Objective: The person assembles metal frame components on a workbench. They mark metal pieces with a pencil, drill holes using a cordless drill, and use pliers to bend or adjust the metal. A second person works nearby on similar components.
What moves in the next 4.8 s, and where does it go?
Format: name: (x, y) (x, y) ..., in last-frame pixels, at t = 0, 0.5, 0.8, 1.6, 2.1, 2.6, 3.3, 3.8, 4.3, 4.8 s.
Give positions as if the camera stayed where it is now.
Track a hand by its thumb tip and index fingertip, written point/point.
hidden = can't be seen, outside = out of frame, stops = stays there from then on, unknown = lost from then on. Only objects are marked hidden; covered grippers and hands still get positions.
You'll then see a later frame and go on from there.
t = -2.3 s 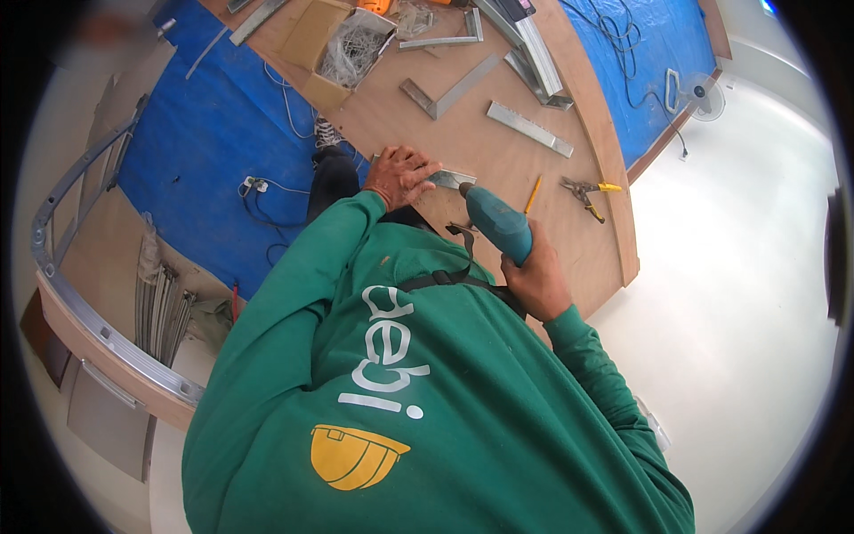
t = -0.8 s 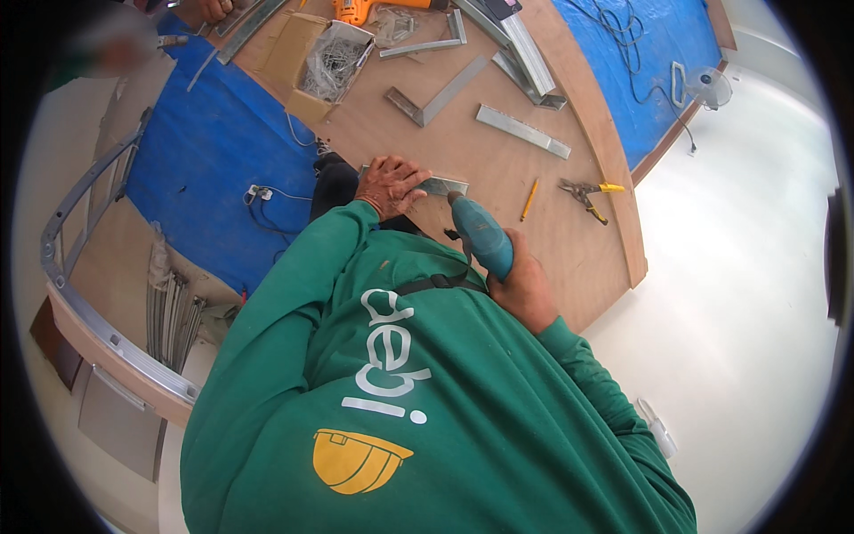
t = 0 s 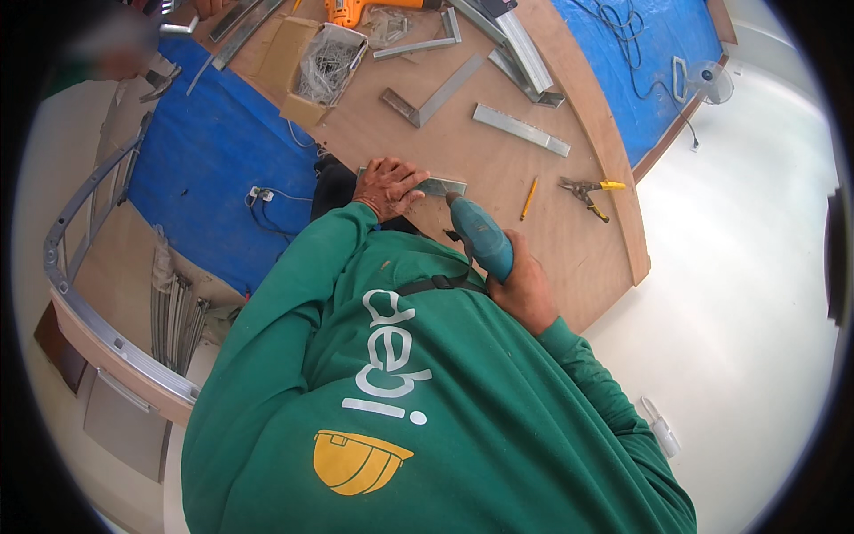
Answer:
teal electric drill: (480, 236) (481, 237) (480, 238) (480, 237) (480, 236) (480, 235) (494, 246) (590, 282) (555, 278) (543, 268)
short galvanized metal channel: (418, 182) (419, 182) (419, 182) (419, 183) (418, 183) (418, 185) (418, 181) (406, 173) (271, 143) (227, 35)
left hand: (419, 195)/(426, 174) (419, 195)/(426, 173) (419, 196)/(426, 174) (420, 195)/(427, 174) (420, 196)/(427, 174) (420, 196)/(428, 175) (419, 197)/(428, 173) (400, 183)/(397, 175) (271, 164)/(277, 155) (229, 57)/(226, 43)
right hand: (494, 274)/(502, 233) (492, 274)/(502, 235) (492, 275)/(501, 234) (491, 274)/(500, 234) (496, 274)/(500, 233) (497, 275)/(500, 233) (503, 288)/(518, 245) (580, 299)/(574, 282) (539, 281)/(536, 266) (526, 266)/(520, 261)

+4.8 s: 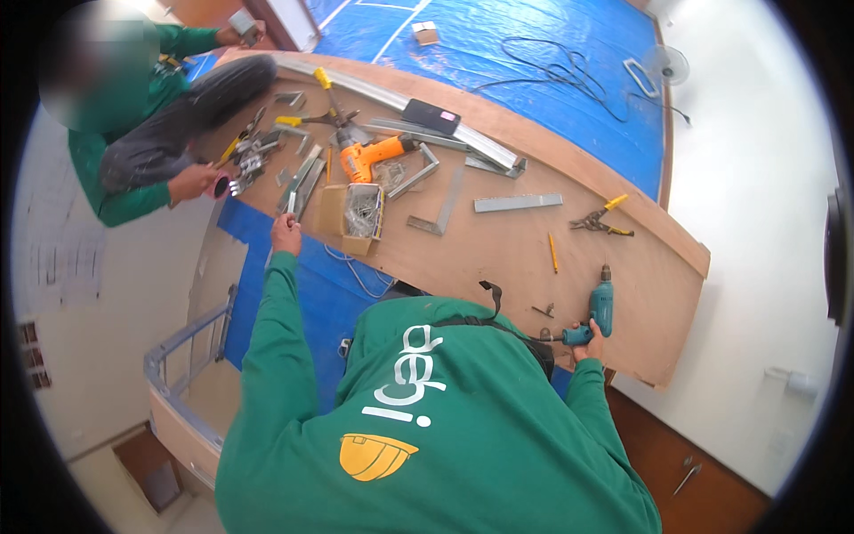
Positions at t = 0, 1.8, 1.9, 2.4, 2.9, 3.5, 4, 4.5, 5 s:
galvanized metal channel: (518, 203) (523, 209) (518, 203) (521, 256) (540, 255) (537, 251) (524, 254) (469, 245) (451, 277)
left hand: (298, 223)/(292, 213) (501, 221)/(507, 194) (489, 217)/(496, 195) (508, 256)/(499, 265) (515, 271)/(514, 253) (518, 245)/(520, 233) (506, 263)/(504, 239) (466, 269)/(455, 239) (456, 306)/(431, 281)
right hand: (593, 319)/(589, 319) (543, 304)/(550, 300) (549, 318)/(554, 315) (567, 300)/(576, 295) (571, 245)/(567, 248) (547, 267)/(558, 260) (534, 274)/(558, 245) (608, 297)/(626, 282) (610, 242)/(598, 199)

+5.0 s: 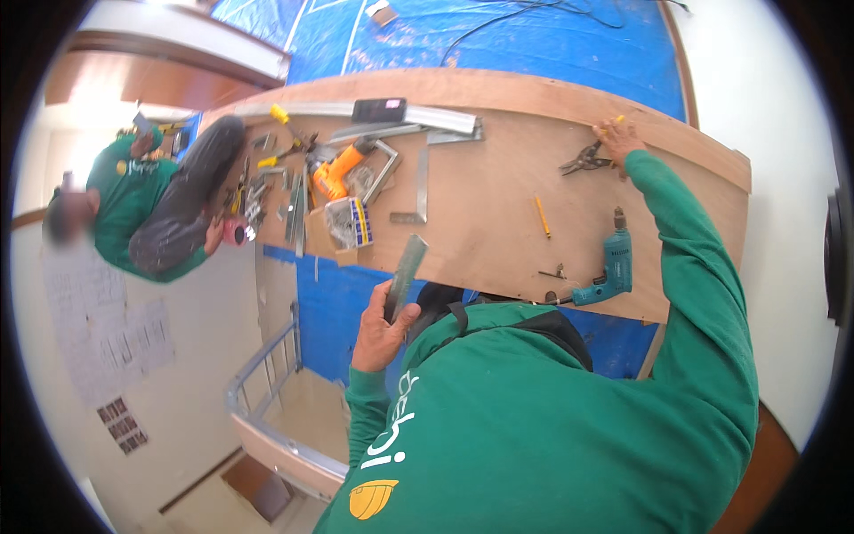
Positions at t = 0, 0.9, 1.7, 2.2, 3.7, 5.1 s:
galvanized metal channel: (403, 280) (332, 214) (318, 250) (383, 195) (392, 116) (406, 205)
yellow-handled tin snips: (595, 158) (503, 242) (477, 313) (479, 296) (631, 285) (539, 256)
left hand: (418, 305)/(400, 282) (352, 215)/(350, 181) (341, 248)/(341, 179) (373, 218)/(395, 168) (388, 172)/(372, 117) (431, 231)/(433, 216)
right hand: (622, 174)/(595, 128) (534, 281)/(531, 241) (489, 371)/(493, 328) (498, 351)/(476, 305) (625, 394)/(631, 334) (549, 337)/(548, 296)

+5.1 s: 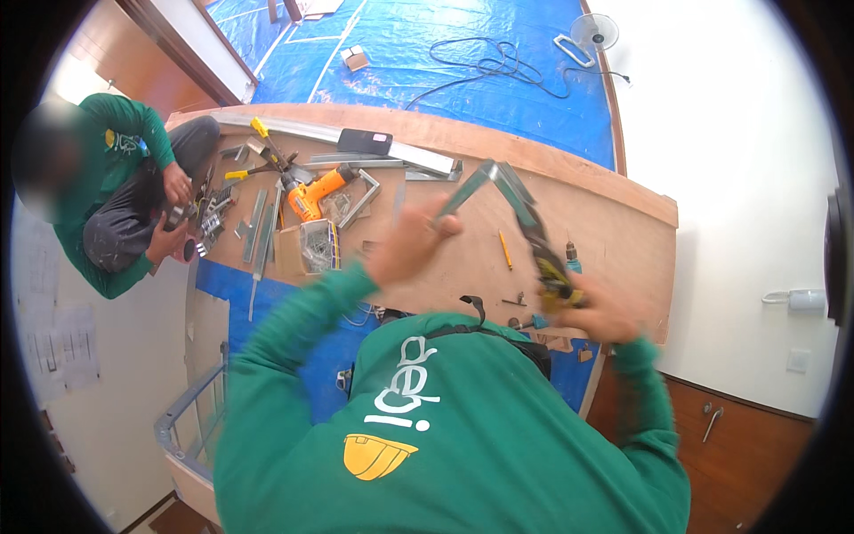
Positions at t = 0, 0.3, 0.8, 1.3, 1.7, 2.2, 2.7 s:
galvanized metal channel: (464, 194) (385, 179) (393, 238) (403, 277) (424, 270) stops
yellow-handled tin snips: (543, 254) (574, 259) (603, 260) (614, 257) (608, 254) (609, 262) (609, 262)
yellow pencil: (506, 250) (506, 250) (506, 250) (506, 250) (506, 250) (528, 246) (561, 313)
small metal offcut: hidden (549, 178) (647, 247) hidden hidden hidden hidden
left hand: (463, 228)/(447, 225) (374, 168)/(405, 204) (377, 214)/(405, 232) (400, 270)/(401, 269) (423, 274)/(424, 293) (489, 318)/(486, 312) (403, 275)/(400, 261)
right hand: (551, 324)/(543, 294) (566, 311)/(556, 288) (603, 255)/(590, 252) (601, 266)/(622, 265) (581, 258)/(597, 250) (518, 254)/(525, 252) (556, 328)/(555, 324)

